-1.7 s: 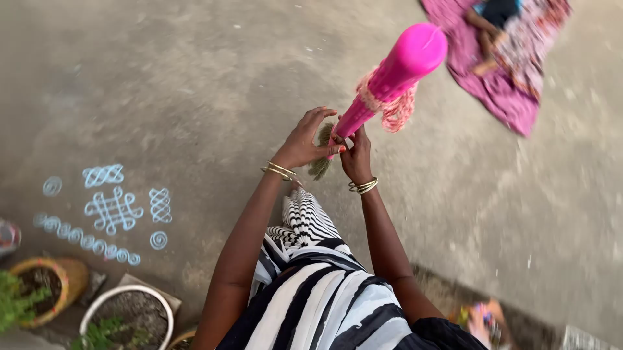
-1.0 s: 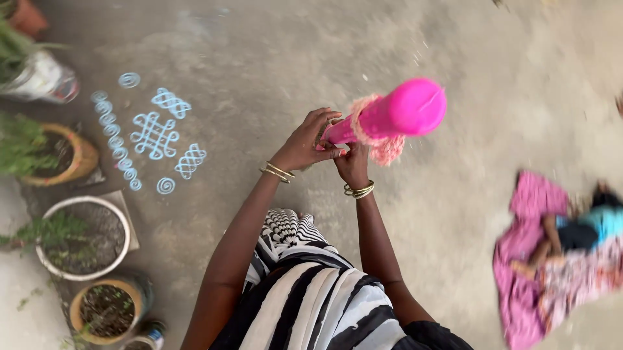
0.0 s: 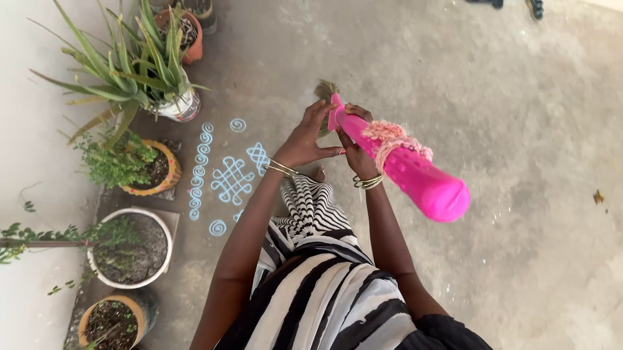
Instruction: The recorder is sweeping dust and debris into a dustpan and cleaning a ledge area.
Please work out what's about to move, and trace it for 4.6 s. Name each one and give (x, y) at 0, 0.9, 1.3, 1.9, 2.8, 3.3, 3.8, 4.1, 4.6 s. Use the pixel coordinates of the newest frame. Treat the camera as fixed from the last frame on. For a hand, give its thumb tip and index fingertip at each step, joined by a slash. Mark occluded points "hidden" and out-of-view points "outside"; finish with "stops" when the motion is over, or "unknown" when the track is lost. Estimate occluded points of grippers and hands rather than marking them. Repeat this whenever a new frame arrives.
pink-handled grass broom: (358, 131) outside outside outside outside outside outside outside outside
left hand: (343, 153)/(333, 103) outside outside outside outside outside outside outside outside
right hand: (338, 128)/(347, 112) outside outside outside outside outside outside outside outside

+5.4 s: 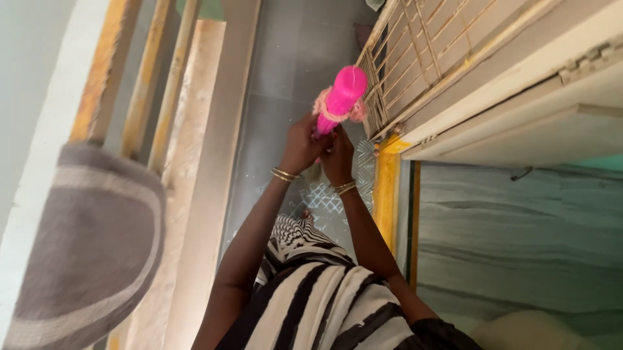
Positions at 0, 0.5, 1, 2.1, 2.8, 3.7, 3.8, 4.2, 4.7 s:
pink-handled grass broom: (329, 121) (338, 19) outside outside outside outside outside outside outside
left hand: (334, 134)/(330, 118) (344, 22)/(339, 0) outside outside outside outside outside outside outside
right hand: (321, 137)/(325, 127) (324, 47)/(326, 37) outside outside outside outside outside outside outside

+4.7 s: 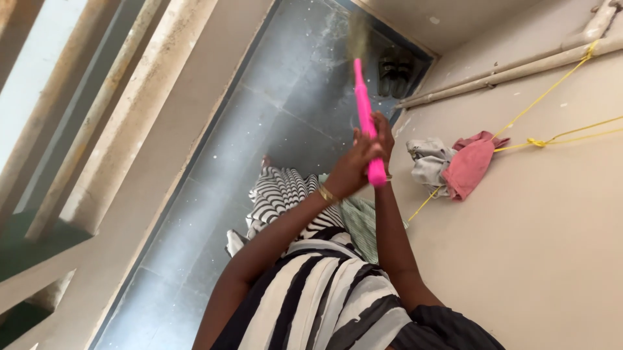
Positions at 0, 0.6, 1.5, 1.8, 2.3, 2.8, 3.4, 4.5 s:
pink-handled grass broom: (364, 105) (310, 83) (339, 1) outside (282, 90) (320, 23) (260, 168) (270, 156)
left hand: (384, 171)/(382, 153) (343, 106)/(346, 81) (390, 19)/outside outside (327, 73)/(322, 62) (380, 18)/outside (292, 158)/(282, 152) (279, 173)/(269, 174)
right hand: (360, 128)/(373, 113) (335, 108)/(336, 93) outside/(359, 7) outside (305, 95)/(295, 88) (343, 22)/(327, 21) (271, 155)/(261, 151) (273, 160)/(269, 156)

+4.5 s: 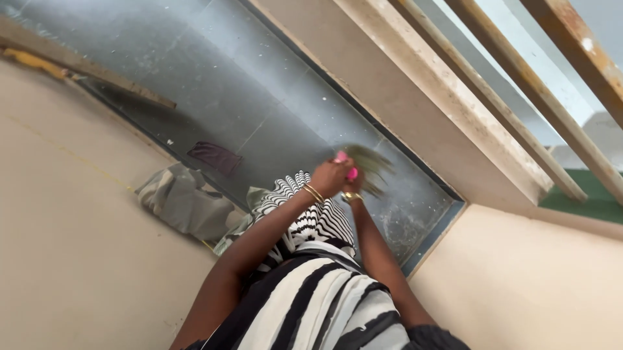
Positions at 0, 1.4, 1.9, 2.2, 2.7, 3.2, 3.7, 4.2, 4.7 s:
pink-handled grass broom: (354, 167) (307, 49) (285, 73) (320, 154) (380, 250) (344, 177) (336, 136) (388, 239) (306, 132)
left hand: (350, 177)/(349, 167) (336, 75)/(334, 53) (353, 70)/(334, 55) (379, 107)/(349, 106) (397, 196)/(373, 212) (368, 140)/(357, 141) (393, 138)/(379, 136) (373, 170)/(369, 181) (345, 102)/(330, 110)
right hand: (340, 165)/(344, 162) (313, 73)/(311, 59) (302, 72)/(295, 69) (327, 127)/(312, 121) (360, 197)/(342, 194) (347, 163)/(339, 170) (342, 134)/(338, 135) (379, 208)/(370, 212) (311, 120)/(306, 124)

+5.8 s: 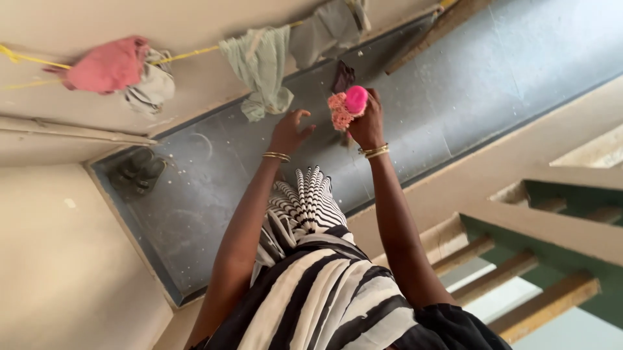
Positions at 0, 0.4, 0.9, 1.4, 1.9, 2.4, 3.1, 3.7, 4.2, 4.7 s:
pink-handled grass broom: (349, 111) (336, 99) (315, 76) (315, 75) (316, 70) (328, 50) (331, 76) (335, 56) (334, 61) (339, 53)
light green striped cloth: (259, 68) (259, 68) (257, 68) (261, 70) (288, 81) (286, 48) (291, 43) (293, 44) (240, 37) (243, 53)
left hand: (315, 128)/(308, 114) (288, 102)/(281, 89) (255, 72)/(226, 60) (260, 74)/(253, 78) (273, 36)/(271, 31) (314, 79)/(302, 72) (276, 2)/(271, 10) (298, 79)/(284, 79) (202, 1)/outside (246, 49)/(237, 32)
right hand: (341, 109)/(348, 97) (303, 100)/(303, 86) (282, 73)/(279, 60) (287, 77)/(285, 62) (298, 55)/(302, 44) (329, 14)/outside (307, 59)/(312, 40) (327, 27)/outside (334, 21)/outside (353, 25)/(361, 1)

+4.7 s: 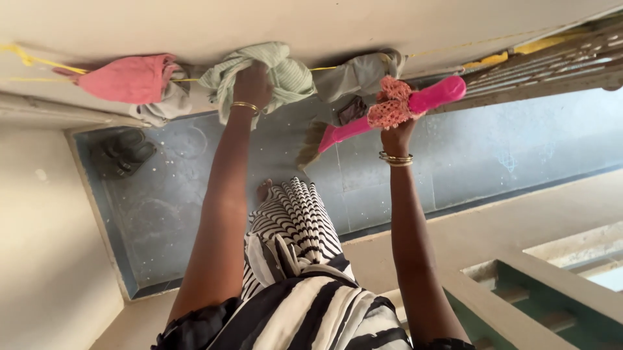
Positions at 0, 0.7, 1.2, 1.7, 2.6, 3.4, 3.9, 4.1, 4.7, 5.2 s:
pink-handled grass broom: (362, 125) (388, 143) (322, 156) (254, 179) (290, 207) (447, 219) (470, 191) (470, 174) (433, 153) (420, 155)
light green striped cloth: (265, 78) (263, 94) (259, 86) (249, 93) (249, 93) (249, 93) (249, 93) (249, 93) (249, 93) hidden
left hand: (270, 81)/(265, 63) (272, 87)/(265, 68) (281, 119)/(271, 99) (246, 145)/(237, 133) (321, 252)/(334, 237) (435, 262)/(441, 254) (436, 209)/(442, 204) (428, 181)/(434, 173) (382, 154)/(386, 149) (369, 136)/(368, 135)
right hand: (382, 106)/(396, 84) (450, 140)/(439, 125) (331, 168)/(334, 147) (255, 199)/(256, 198) (298, 221)/(297, 212) (424, 224)/(429, 224) (429, 191)/(435, 186) (427, 169)/(434, 166) (394, 150)/(394, 146) (380, 141)/(379, 137)

